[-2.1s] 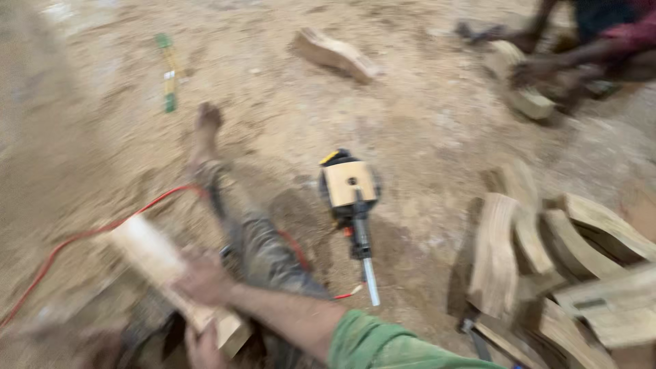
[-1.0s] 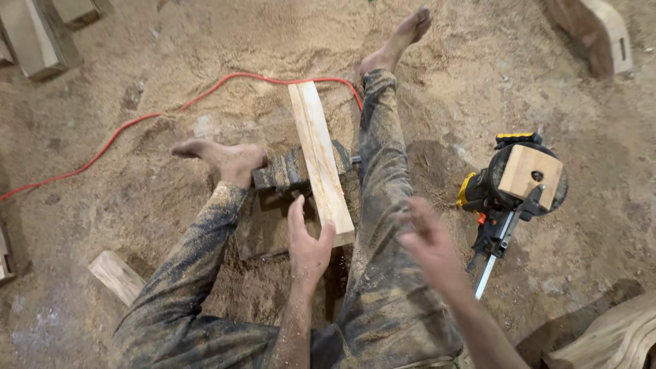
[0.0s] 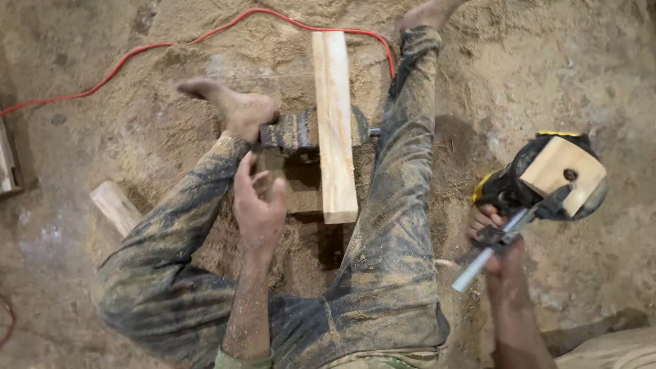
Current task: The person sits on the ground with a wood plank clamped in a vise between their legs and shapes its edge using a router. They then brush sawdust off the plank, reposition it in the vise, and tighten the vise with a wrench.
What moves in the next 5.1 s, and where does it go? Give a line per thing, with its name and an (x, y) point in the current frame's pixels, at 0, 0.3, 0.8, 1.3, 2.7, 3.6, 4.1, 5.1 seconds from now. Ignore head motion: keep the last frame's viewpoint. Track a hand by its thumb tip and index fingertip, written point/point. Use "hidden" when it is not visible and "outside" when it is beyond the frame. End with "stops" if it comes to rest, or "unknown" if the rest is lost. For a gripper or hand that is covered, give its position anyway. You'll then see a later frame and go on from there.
yellow and black corded router: (538, 184) (525, 177) (378, 132) (351, 136) (348, 138) (345, 148) (341, 153) (347, 159)
left hand: (276, 180)/(248, 154) (334, 136)/(310, 96) (299, 121)/(301, 121) (279, 125)/(278, 127) (280, 124)/(278, 124) (276, 131)/(275, 129) (269, 134)/(271, 133) (277, 135)/(279, 137)
right hand: (502, 220)/(492, 214) (493, 241)/(497, 241) (448, 159)/(457, 158) (421, 148)/(428, 145) (414, 152)/(428, 158) (412, 164)/(424, 164) (401, 172)/(408, 167) (405, 182)/(419, 180)

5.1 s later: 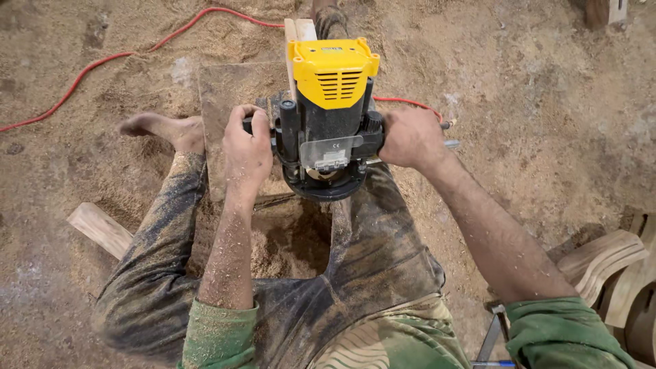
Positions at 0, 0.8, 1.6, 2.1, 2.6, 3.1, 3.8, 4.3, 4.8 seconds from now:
yellow and black corded router: (328, 117) (333, 119) (338, 114) (336, 114) (335, 111) (336, 112) (339, 89) (339, 63) (340, 38)
left hand: (258, 111)/(259, 115) (264, 114)/(263, 110) (263, 104)/(261, 95) (261, 101)/(259, 91) (260, 98)/(258, 89) (261, 95)/(260, 85) (262, 68)/(262, 61) (261, 45)/(260, 35) (258, 18)/(259, 13)
right hand: (381, 140)/(393, 136) (365, 142)/(380, 125) (367, 134)/(377, 119) (366, 129)/(380, 127) (348, 126)/(367, 108) (353, 115)/(374, 105) (361, 91)/(378, 82) (353, 74)/(372, 52) (364, 49)/(374, 50)

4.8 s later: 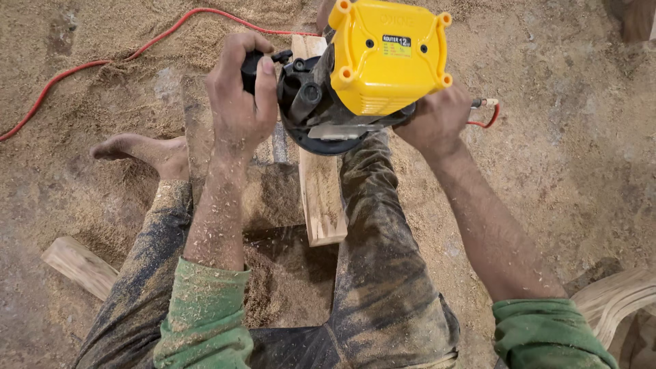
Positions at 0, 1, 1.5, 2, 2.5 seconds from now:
yellow and black corded router: (361, 77) (351, 43) (336, 35) (329, 31) (324, 31)
left hand: (262, 61)/(263, 51) (259, 7)/(264, 3) outside outside outside
right hand: (386, 84)/(397, 83) (380, 49)/(401, 50) (374, 38)/(392, 35) (369, 42)/(395, 35) (382, 35)/(395, 38)

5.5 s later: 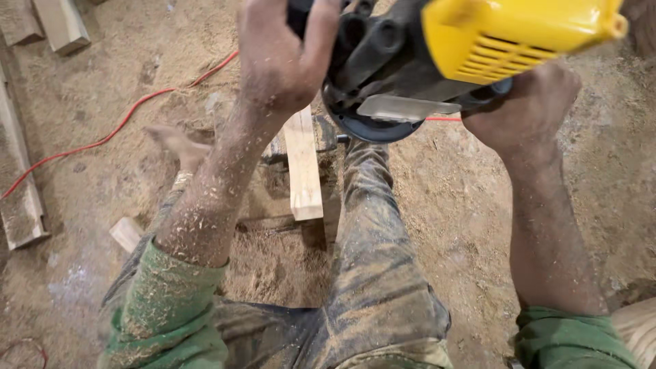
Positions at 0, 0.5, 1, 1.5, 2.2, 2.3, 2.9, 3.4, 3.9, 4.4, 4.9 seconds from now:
yellow and black corded router: (436, 51) (334, 94) (321, 125) (313, 130) (315, 133) (316, 132) (319, 133) (317, 136) (315, 141) (315, 152) (317, 143)
right hand: (454, 66)/(481, 44) (378, 102)/(393, 86) (377, 149)/(392, 143) (379, 149)/(387, 145) (367, 148)/(384, 150) (369, 148)/(386, 151) (376, 149)/(394, 154) (369, 151)/(390, 154) (359, 153)/(377, 152) (350, 165)/(363, 144) (360, 160)/(376, 137)

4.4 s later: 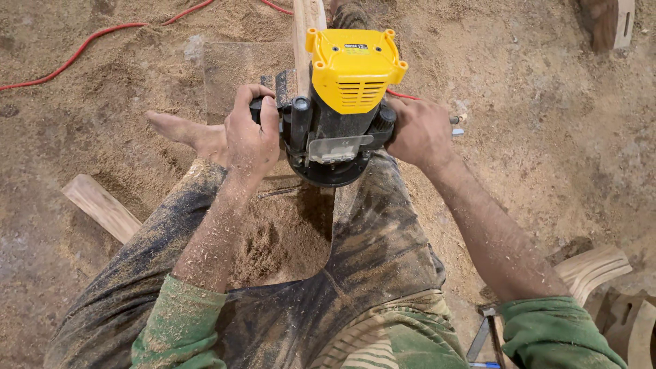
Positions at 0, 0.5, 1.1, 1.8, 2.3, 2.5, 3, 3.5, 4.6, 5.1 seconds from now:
yellow and black corded router: (341, 104) (338, 96) (340, 83) (339, 83) (338, 79) (339, 79) (338, 73) (333, 56) (324, 45) (325, 46)
left hand: (267, 98)/(268, 92) (268, 91)/(268, 85) (265, 78)/(266, 74) (262, 74)/(263, 66) (261, 62)/(261, 57) (260, 60)/(261, 56) (257, 55)/(260, 45) (252, 39)/(255, 29) (244, 29)/(247, 21) (243, 31)/(241, 20)
right hand: (372, 121)/(384, 102) (374, 120)/(389, 99) (372, 106)/(385, 92) (370, 95)/(385, 91) (363, 89)/(384, 76) (358, 86)/(384, 73) (358, 77)/(382, 63) (357, 60)/(377, 46) (354, 45)/(374, 41) (353, 44)/(374, 40)

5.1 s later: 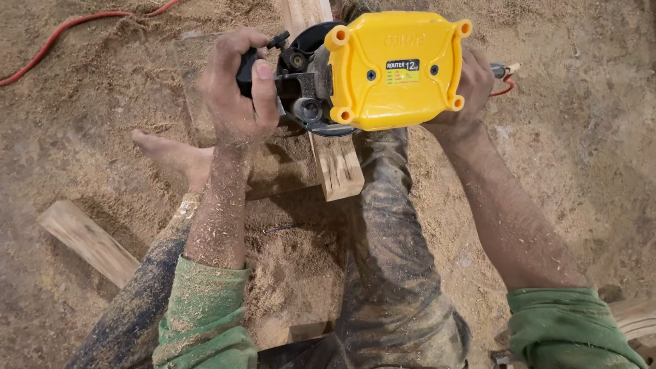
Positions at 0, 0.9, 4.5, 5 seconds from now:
yellow and black corded router: (364, 77) (355, 67) hidden hidden
right hand: (398, 71)/(425, 66) (390, 61)/(413, 55) unknown

